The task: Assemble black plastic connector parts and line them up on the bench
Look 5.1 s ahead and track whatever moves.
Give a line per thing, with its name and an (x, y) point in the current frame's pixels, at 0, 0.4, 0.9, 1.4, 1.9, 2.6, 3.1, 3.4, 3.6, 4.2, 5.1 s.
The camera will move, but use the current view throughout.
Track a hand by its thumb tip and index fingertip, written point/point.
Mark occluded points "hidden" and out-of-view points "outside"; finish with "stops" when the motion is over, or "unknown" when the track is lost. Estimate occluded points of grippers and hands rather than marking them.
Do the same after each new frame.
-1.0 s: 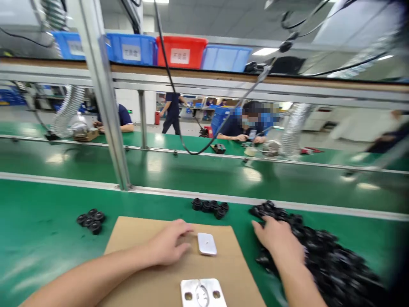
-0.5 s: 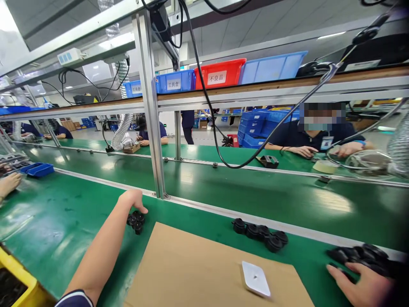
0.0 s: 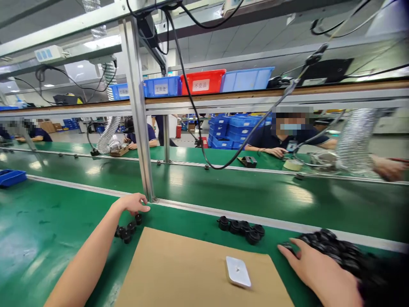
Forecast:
round black plastic connector cap: hidden hidden (202, 257) (208, 261) (213, 257) (212, 254) (211, 254) (210, 253) (210, 253) (210, 255) (209, 250)
black plastic connector body: (289, 248) (283, 246) (288, 250) (283, 248) (258, 240) (223, 256) (222, 256) (222, 256) (222, 256) (222, 259) (219, 252)
left hand: (148, 211)/(145, 206) (142, 225)/(151, 218) (202, 260)/(212, 259) (214, 271)/(212, 264) (216, 266)/(217, 250) (218, 265)/(219, 251) (217, 264)/(219, 251) (218, 264)/(219, 251) (217, 264)/(220, 249) (217, 266)/(220, 251) (215, 260)/(218, 247)
right hand: (280, 243)/(286, 243) (284, 244)/(283, 241) (297, 253)/(285, 239) (285, 250)/(282, 243) (266, 238)/(260, 247) (228, 262)/(219, 250) (228, 264)/(217, 247) (228, 265)/(217, 247) (228, 263)/(216, 246) (224, 265)/(220, 256) (234, 268)/(221, 247)

